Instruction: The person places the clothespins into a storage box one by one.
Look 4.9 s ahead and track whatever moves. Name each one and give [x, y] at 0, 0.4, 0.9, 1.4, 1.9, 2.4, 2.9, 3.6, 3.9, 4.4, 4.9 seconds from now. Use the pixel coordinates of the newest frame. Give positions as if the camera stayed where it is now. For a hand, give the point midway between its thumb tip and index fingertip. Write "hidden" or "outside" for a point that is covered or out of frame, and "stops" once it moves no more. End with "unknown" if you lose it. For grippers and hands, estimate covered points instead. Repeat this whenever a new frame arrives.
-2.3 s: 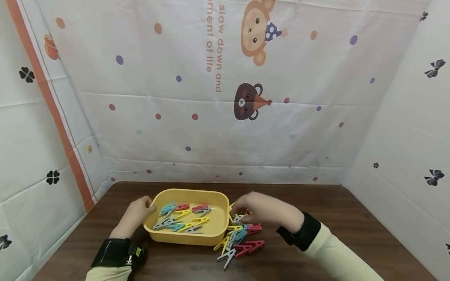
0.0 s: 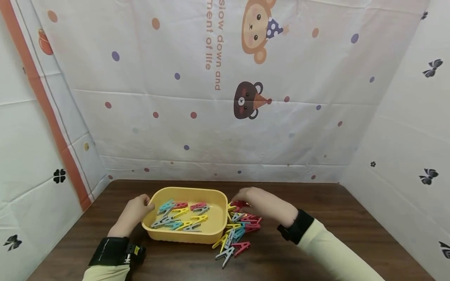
red clothespin: [240, 205] [197, 189] [183, 208] [184, 212] [186, 216] stops
red clothespin: [241, 247] [241, 247] [241, 247] [241, 247] [241, 247] [241, 247] [241, 247] [239, 249] [241, 245] [243, 239] [212, 188]
right hand: [236, 211] [198, 197] [191, 209] [185, 216] [182, 199] [216, 204] [244, 248] [241, 254] [242, 249] [244, 245] [211, 197]

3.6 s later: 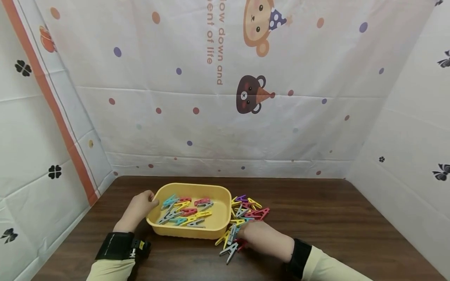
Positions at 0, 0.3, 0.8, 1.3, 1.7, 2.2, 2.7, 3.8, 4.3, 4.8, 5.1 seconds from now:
red clothespin: [242, 244] [244, 241] [246, 235] [214, 184] [195, 188] [193, 200] hidden [199, 201] stops
right hand: [243, 249] [245, 245] [247, 241] [214, 192] [197, 193] [194, 197] [193, 204] [223, 202] [236, 253] [232, 258] [232, 256]

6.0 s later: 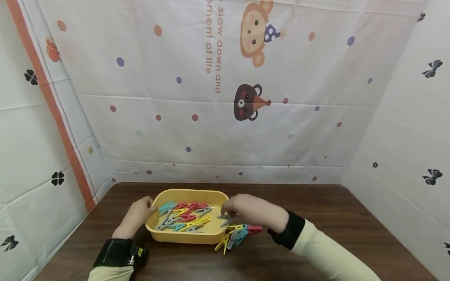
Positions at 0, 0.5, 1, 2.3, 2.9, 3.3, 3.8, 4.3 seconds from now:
grey clothespin: [226, 219] [195, 210] [193, 214] stops
right hand: [226, 224] [196, 209] [198, 211] [201, 197] [249, 226] [256, 239] stops

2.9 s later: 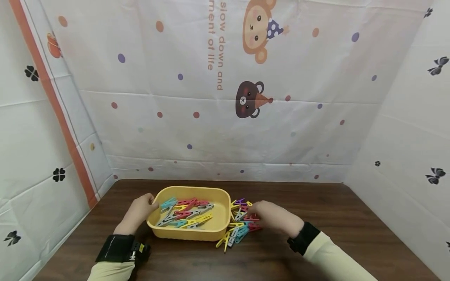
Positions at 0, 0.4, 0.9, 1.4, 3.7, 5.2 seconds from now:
red clothespin: [254, 227] [253, 229] [253, 231] [253, 230] [189, 212] [188, 215]
right hand: [251, 224] [257, 237] [258, 237] [259, 237] [193, 205] [245, 243]

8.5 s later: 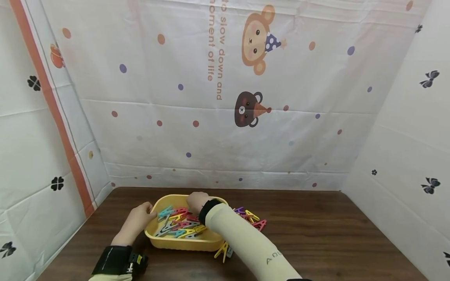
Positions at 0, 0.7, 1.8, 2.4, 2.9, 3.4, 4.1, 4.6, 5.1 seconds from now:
red clothespin: [259, 226] [259, 226] [259, 226] [261, 225] [262, 220] [228, 195] hidden hidden hidden

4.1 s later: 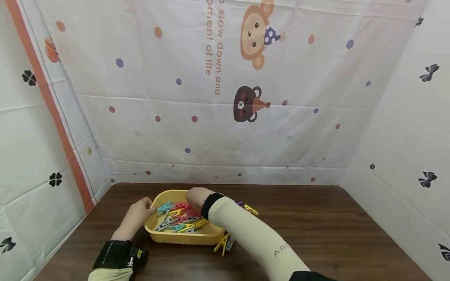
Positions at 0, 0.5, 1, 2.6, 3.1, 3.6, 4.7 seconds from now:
yellow clothespin: [251, 210] [251, 210] [251, 210] [251, 208] [253, 208] hidden [185, 207]

